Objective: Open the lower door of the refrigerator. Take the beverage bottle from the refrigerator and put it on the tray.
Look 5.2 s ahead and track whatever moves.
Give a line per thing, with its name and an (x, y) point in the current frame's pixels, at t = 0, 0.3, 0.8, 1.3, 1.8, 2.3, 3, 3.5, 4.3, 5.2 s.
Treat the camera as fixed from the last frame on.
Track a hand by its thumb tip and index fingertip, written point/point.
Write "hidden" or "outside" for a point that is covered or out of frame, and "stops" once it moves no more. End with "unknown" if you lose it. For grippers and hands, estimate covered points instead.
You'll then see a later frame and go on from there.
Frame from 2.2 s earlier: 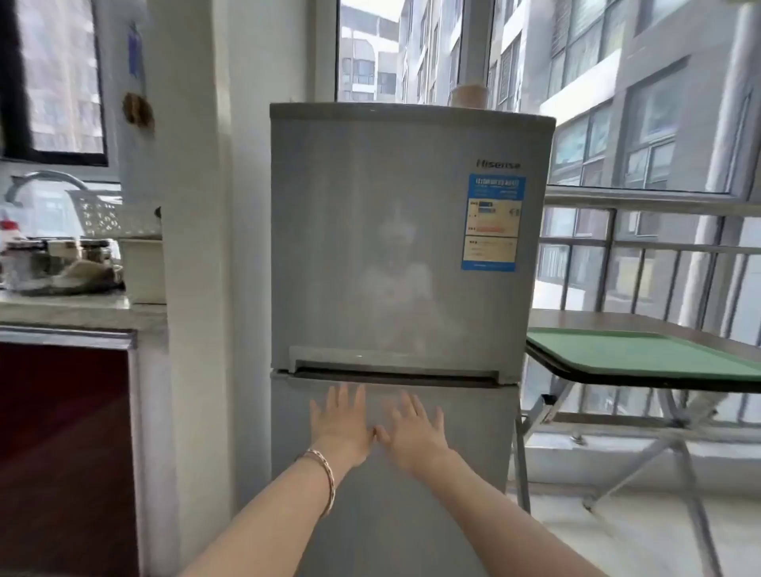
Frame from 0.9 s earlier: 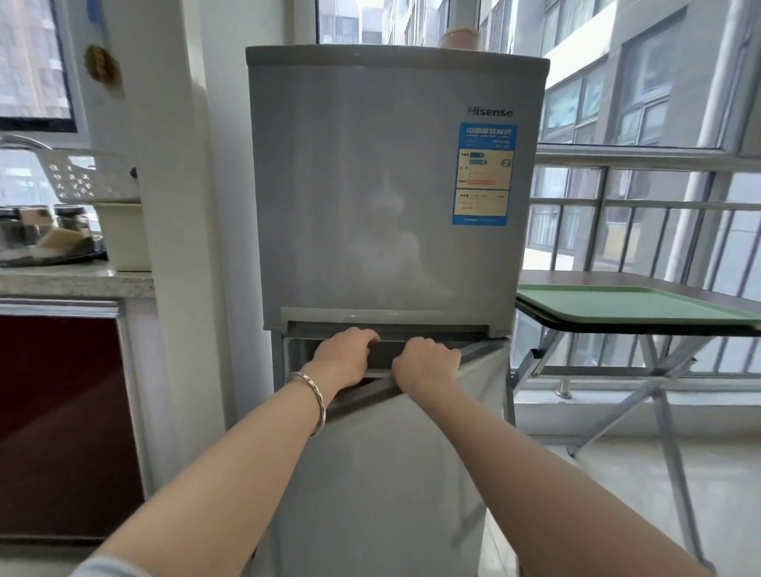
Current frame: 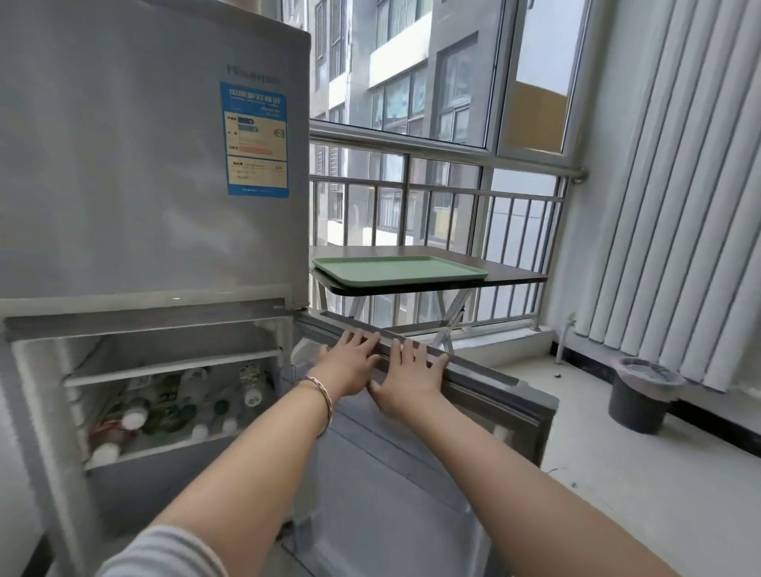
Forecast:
lower refrigerator door: (410, 464) (419, 450) (420, 421) stops
yellow-label bottle with white cap: (251, 383) (251, 383) (251, 383) (251, 383) (251, 383) (241, 388) (252, 320) (356, 203) (342, 225) (342, 228)
left hand: (376, 355)/(377, 333) (388, 354)/(387, 327) (306, 353)/(293, 325) (219, 402)/(213, 380) (218, 416)/(220, 380) (240, 409)/(232, 367) (265, 299)/(253, 279) (367, 192)/(346, 173) (344, 227)/(326, 231) (220, 371)/(217, 389)
right hand: (370, 375)/(398, 337) (390, 372)/(409, 329) (307, 353)/(309, 318) (233, 409)/(236, 390) (249, 415)/(246, 397) (250, 394)/(237, 372) (263, 318)/(283, 291) (332, 236)/(369, 213) (334, 244)/(360, 232) (220, 398)/(221, 398)

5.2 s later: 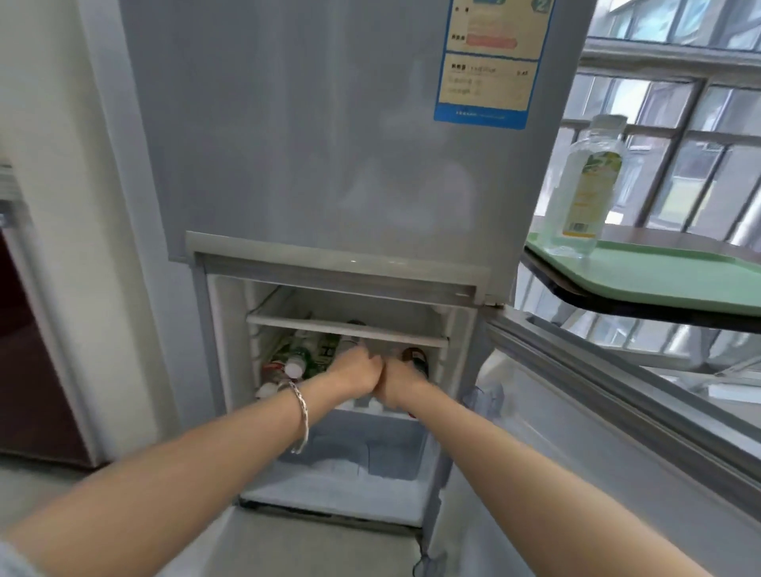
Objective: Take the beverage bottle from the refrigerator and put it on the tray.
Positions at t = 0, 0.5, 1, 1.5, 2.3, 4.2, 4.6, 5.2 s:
clear ribbed bottle with green cap: hidden (375, 373) (365, 367) (367, 365) (737, 134) (641, 190) stops
left hand: (377, 356)/(371, 373) (388, 374)/(384, 383) (367, 360)/(374, 368) (378, 288)/(364, 303) (712, 123)/(642, 168) (347, 363)/(343, 372) (351, 374)/(349, 380) (334, 346)/(317, 351)
right hand: (372, 386)/(374, 382) (385, 405)/(399, 380) (385, 406)/(393, 360) (356, 407)/(369, 365) (655, 203)/(712, 185) (365, 390)/(370, 394) (359, 398)/(358, 395) (350, 391)/(359, 374)

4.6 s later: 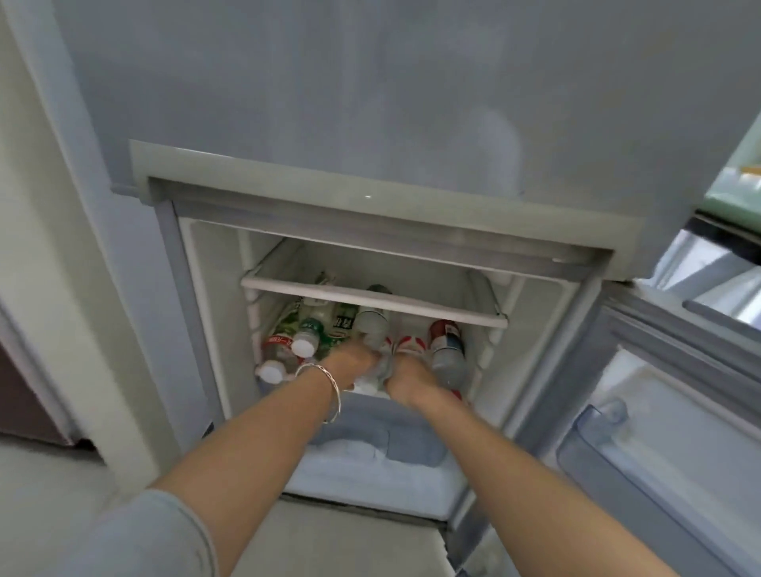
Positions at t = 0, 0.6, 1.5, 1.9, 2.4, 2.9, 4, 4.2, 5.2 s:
water bottle with green-and-white label: (372, 322) (370, 341) outside outside outside outside stops
pale bottle with white label and white cap: (313, 325) (313, 325) (313, 325) (313, 325) (313, 325) (313, 325) (313, 325) (307, 317) (311, 347)
left hand: (378, 355)/(373, 362) (362, 324)/(340, 332) unknown
right hand: (385, 384)/(382, 378) (379, 381)/(388, 356) outside outside outside outside (336, 395)/(356, 348) (331, 388)/(348, 332) (361, 402)/(372, 321)

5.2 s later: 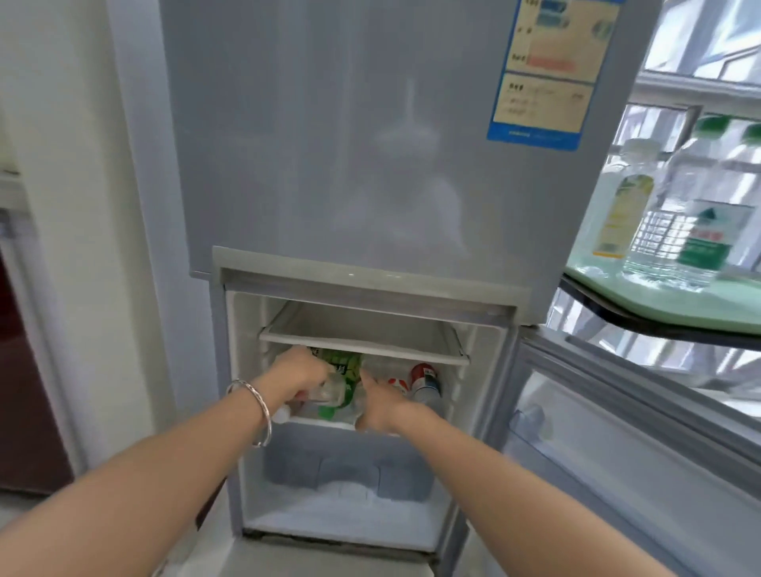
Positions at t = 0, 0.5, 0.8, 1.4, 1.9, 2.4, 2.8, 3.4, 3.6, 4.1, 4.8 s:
pale bottle with white label and white cap: (321, 384) (450, 331) (679, 186) (636, 213) (640, 207) stops
large bottle with red label: (291, 380) (291, 380) (291, 380) (291, 380) (291, 380) (291, 380) (291, 380) (290, 385) (289, 379) (286, 408) (626, 234)
left hand: (323, 378)/(318, 385) (529, 255)/(469, 254) outside/(750, 97) (674, 211)/(634, 240) (624, 219)/(608, 223) (392, 349)/(375, 366) (313, 403)/(298, 398) (298, 411)/(283, 416) (284, 399)/(273, 397) (317, 331)/(293, 324) outside/(738, 56)
right hand: (358, 428)/(364, 365) (433, 393)/(447, 340) (633, 253)/(639, 228) (628, 260)/(618, 245) (616, 242)/(616, 233) (394, 394)/(396, 382) (332, 435)/(342, 399) (316, 429)/(325, 383) (320, 430)/(327, 378) (331, 444)/(345, 370) (621, 284)/(611, 261)

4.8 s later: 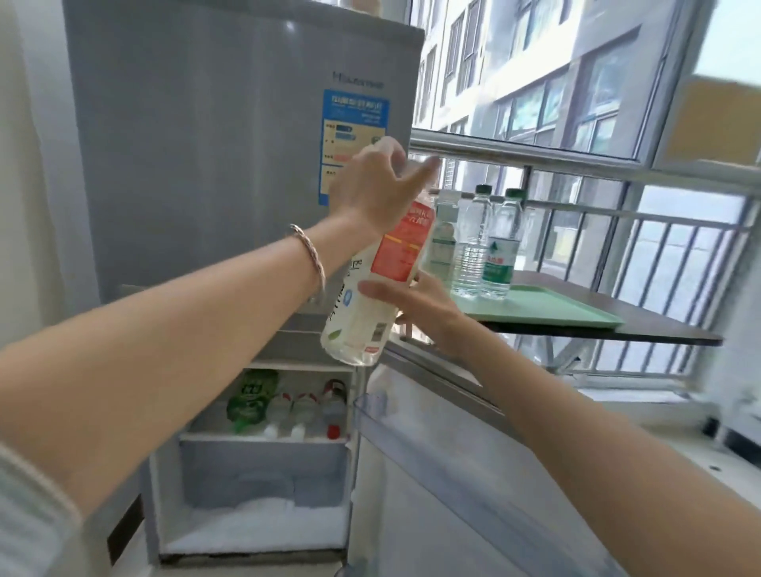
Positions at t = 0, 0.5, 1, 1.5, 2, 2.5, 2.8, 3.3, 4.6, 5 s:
large bottle with red label: (380, 264) (491, 232) (488, 237) stops
green plum drink bottle: (251, 399) hidden hidden hidden hidden (250, 394) (251, 400) (239, 402) (486, 234) (553, 246)
left hand: (441, 155)/(405, 173) (479, 230)/(489, 243) (484, 252)/(484, 255) (421, 256)/(420, 275) (272, 367)/(260, 399) (242, 410)/(237, 419) (255, 413)/(249, 428) (222, 407)/(221, 414) (493, 152)/(478, 153) (529, 251)/(519, 271)
right hand: (362, 293)/(366, 280) (474, 241)/(503, 238) (468, 256)/(497, 252) (407, 287)/(411, 275) (261, 405)/(282, 395) (239, 431)/(256, 404) (247, 433)/(263, 405) (251, 435)/(266, 404) (454, 252)/(501, 242) (519, 253)/(568, 256)

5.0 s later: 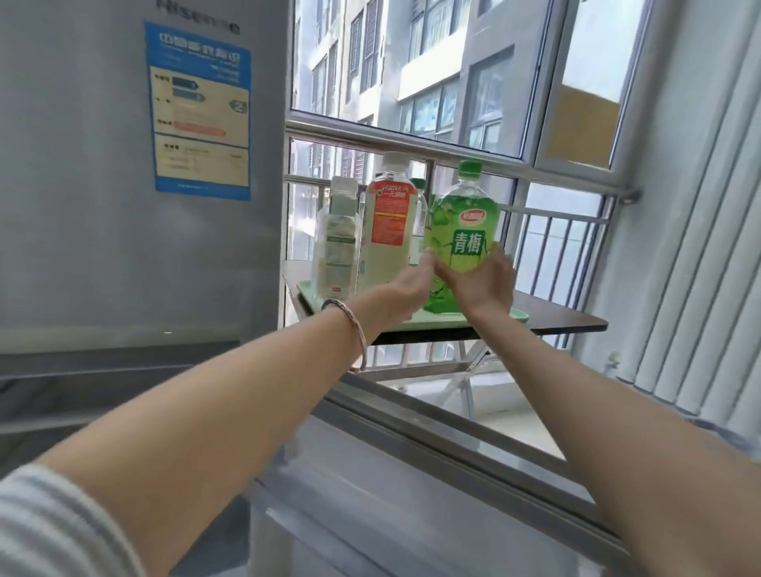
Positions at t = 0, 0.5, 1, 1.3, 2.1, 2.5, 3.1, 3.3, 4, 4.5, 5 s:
green plum drink bottle: (459, 242) (437, 250) (432, 257) stops
small clear bottle with red-and-white label: (147, 464) (147, 464) (147, 464) (147, 464) (147, 464) (144, 467) (88, 453) (125, 414) (342, 209) (349, 241) (345, 244)
left hand: (434, 248)/(426, 271) (423, 259)/(419, 276) (322, 241)/(321, 280) (197, 318)/(198, 374) (123, 480)/(123, 502) (150, 476)/(150, 493) (75, 390)/(46, 422) (128, 332)/(93, 357) (337, 191)/(338, 218) (349, 232)/(354, 236) (188, 341)/(188, 376)
right hand: (424, 251)/(474, 252) (416, 260)/(457, 261) (336, 272)/(338, 262) (156, 372)/(190, 343) (123, 509)/(151, 473) (148, 505)/(168, 472) (78, 517)/(118, 447) (102, 478)/(147, 418) (319, 264)/(364, 240) (357, 281)/(374, 256) (171, 388)/(184, 352)

